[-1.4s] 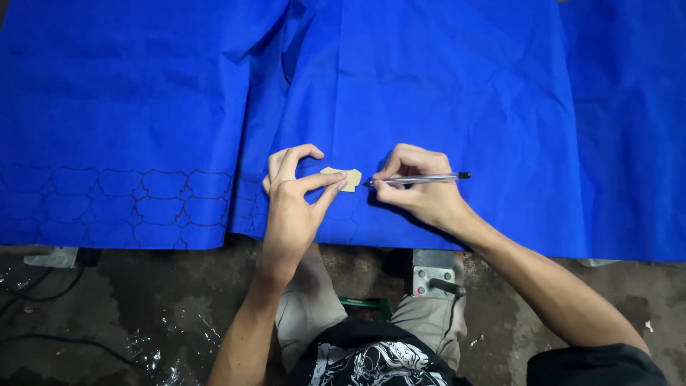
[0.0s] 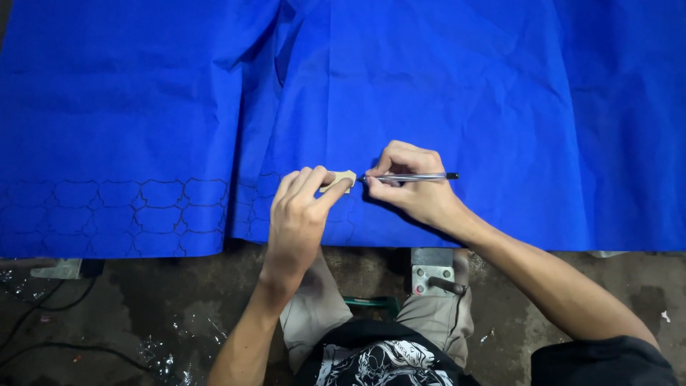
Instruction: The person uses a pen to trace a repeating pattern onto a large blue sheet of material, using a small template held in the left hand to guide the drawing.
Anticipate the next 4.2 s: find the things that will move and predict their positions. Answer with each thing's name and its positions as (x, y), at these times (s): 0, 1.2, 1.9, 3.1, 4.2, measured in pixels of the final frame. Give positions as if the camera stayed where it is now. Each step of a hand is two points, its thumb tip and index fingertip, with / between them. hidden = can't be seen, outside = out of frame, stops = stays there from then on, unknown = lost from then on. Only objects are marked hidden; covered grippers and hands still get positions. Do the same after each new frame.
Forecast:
clear ballpoint pen with black end: (409, 177) (407, 180) (408, 177) (413, 147) (403, 156)
right hand: (362, 178)/(375, 179) (360, 181)/(372, 182) (362, 178)/(374, 178) (366, 159)/(372, 152) (361, 164)/(365, 159)

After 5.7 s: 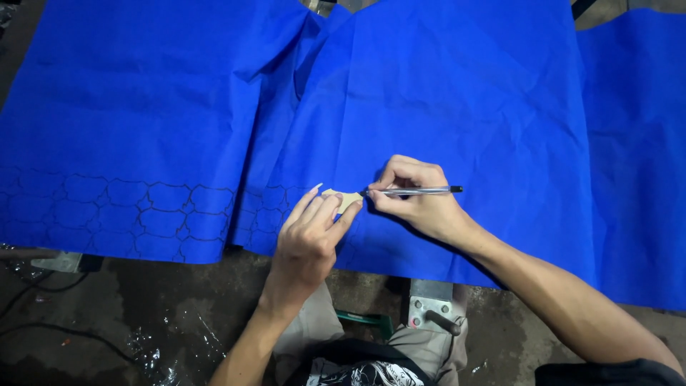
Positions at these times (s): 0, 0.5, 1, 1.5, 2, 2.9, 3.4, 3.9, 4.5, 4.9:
clear ballpoint pen with black end: (412, 191) (415, 192) (416, 193) (420, 188) (397, 164) (381, 180) (382, 179) (382, 180) (389, 173) (373, 158)
left hand: (337, 215)/(363, 201) (338, 211)/(364, 201) (337, 210)/(364, 200) (334, 212)/(361, 201) (343, 245)/(356, 203) (370, 254)/(351, 204) stops
right hand: (366, 191)/(376, 193) (368, 194)/(380, 194) (369, 194)/(383, 197) (371, 193)/(379, 188) (355, 182)/(353, 171) (339, 189)/(337, 182) (338, 189)/(336, 183) (337, 187)/(338, 182) (346, 191)/(347, 186) (344, 182)/(338, 180)

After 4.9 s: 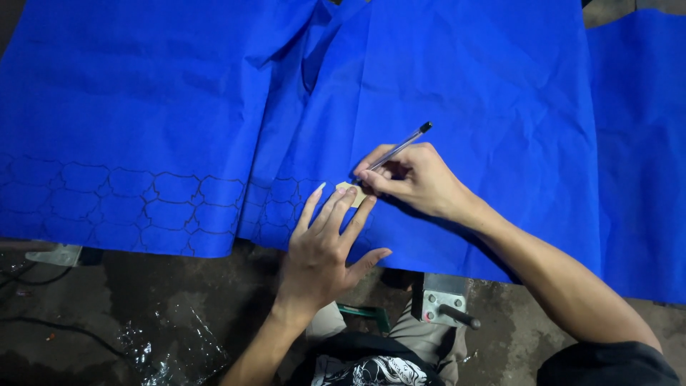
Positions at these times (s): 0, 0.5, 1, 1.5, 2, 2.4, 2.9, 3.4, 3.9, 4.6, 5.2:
clear ballpoint pen with black end: (393, 151) (395, 151) (396, 151) (389, 153) (386, 156) (391, 154) (398, 146) (410, 148) (372, 133) (362, 138) (364, 137)
right hand: (363, 175)/(356, 173) (370, 175)/(371, 177) (366, 177)/(365, 178) (357, 178)/(358, 180) (354, 176)/(348, 180) (360, 178)/(360, 182) (371, 176)/(379, 178) (375, 171)/(377, 175) (344, 162)/(341, 162) (336, 168)/(334, 168) (336, 167)/(336, 167)

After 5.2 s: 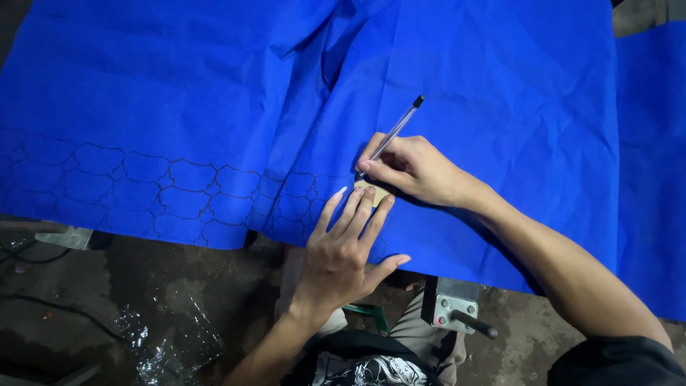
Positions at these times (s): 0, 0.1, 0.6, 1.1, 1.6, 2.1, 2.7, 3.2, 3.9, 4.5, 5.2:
clear ballpoint pen with black end: (391, 136) (391, 134) (392, 135) (394, 136) (393, 134) (393, 142) (397, 136) (397, 143) (398, 143) (398, 141) (437, 193)
left hand: (409, 253)/(392, 196) (409, 254)/(393, 196) (410, 255)/(392, 196) (411, 255)/(394, 195) (411, 254)/(394, 196) (411, 256)/(394, 197) (399, 239)/(397, 195) (395, 242)/(400, 196) (395, 240)/(397, 195) (393, 241)/(396, 197) (370, 224)/(389, 193)
right hand: (361, 165)/(360, 165) (363, 163)/(364, 164) (362, 164)/(364, 165) (364, 162)/(367, 165) (367, 160)/(369, 163) (359, 168)/(360, 169) (365, 163)/(367, 165) (364, 165)/(365, 166) (367, 168)/(369, 179) (368, 167)/(367, 173) (395, 193)/(394, 182)

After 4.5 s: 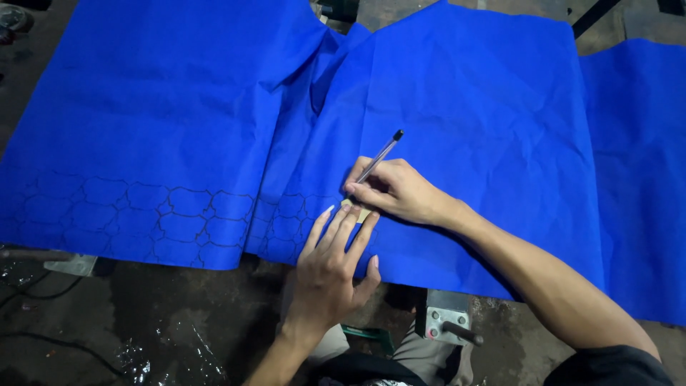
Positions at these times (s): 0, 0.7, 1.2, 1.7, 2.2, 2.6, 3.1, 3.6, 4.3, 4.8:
clear ballpoint pen with black end: (375, 163) (413, 209) (413, 211) (426, 209) (398, 218) (390, 215) (387, 217) (384, 199) stops
left hand: (375, 256)/(376, 214) (353, 241)/(369, 211) (355, 213)/(360, 218) (356, 217)/(354, 203) (362, 217)/(342, 182) (354, 217)/(338, 197) (356, 216)/(337, 190) stops
right hand: (348, 188)/(349, 193) (374, 211)/(372, 200) (375, 214)/(375, 205) (381, 192)/(366, 182) (353, 226)/(353, 217) (340, 219)/(350, 216) (339, 218)/(354, 223) (339, 221)/(353, 215) stops

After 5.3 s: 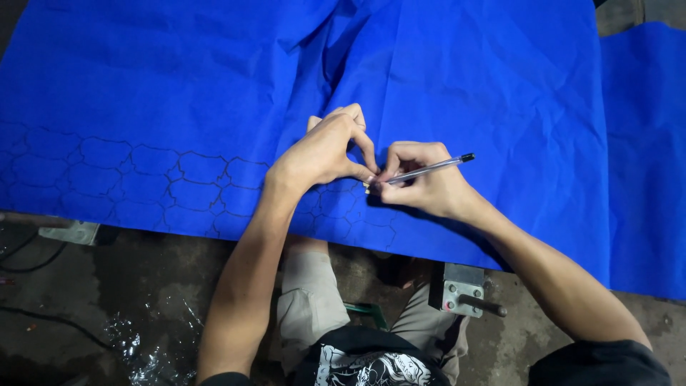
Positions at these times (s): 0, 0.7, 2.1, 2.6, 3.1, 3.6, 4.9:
clear ballpoint pen with black end: (422, 170) (419, 170) (417, 164) (451, 149) (466, 148) (463, 156) (423, 159)
small tan cardboard template: (371, 186) (370, 184) (370, 182) (385, 187) (386, 190) (388, 208) (381, 209)
left hand: (371, 186)/(362, 170) (370, 186)/(365, 171) (372, 186)/(359, 166) (374, 186)/(374, 178) (381, 201)/(382, 186) (400, 253)/(394, 214) (388, 237)/(387, 212)
right hand: (373, 188)/(385, 183) (367, 191)/(385, 187) (367, 192)/(383, 184) (398, 162)/(397, 151) (422, 155)/(420, 144) (412, 166)/(415, 162) (371, 174)/(378, 168)

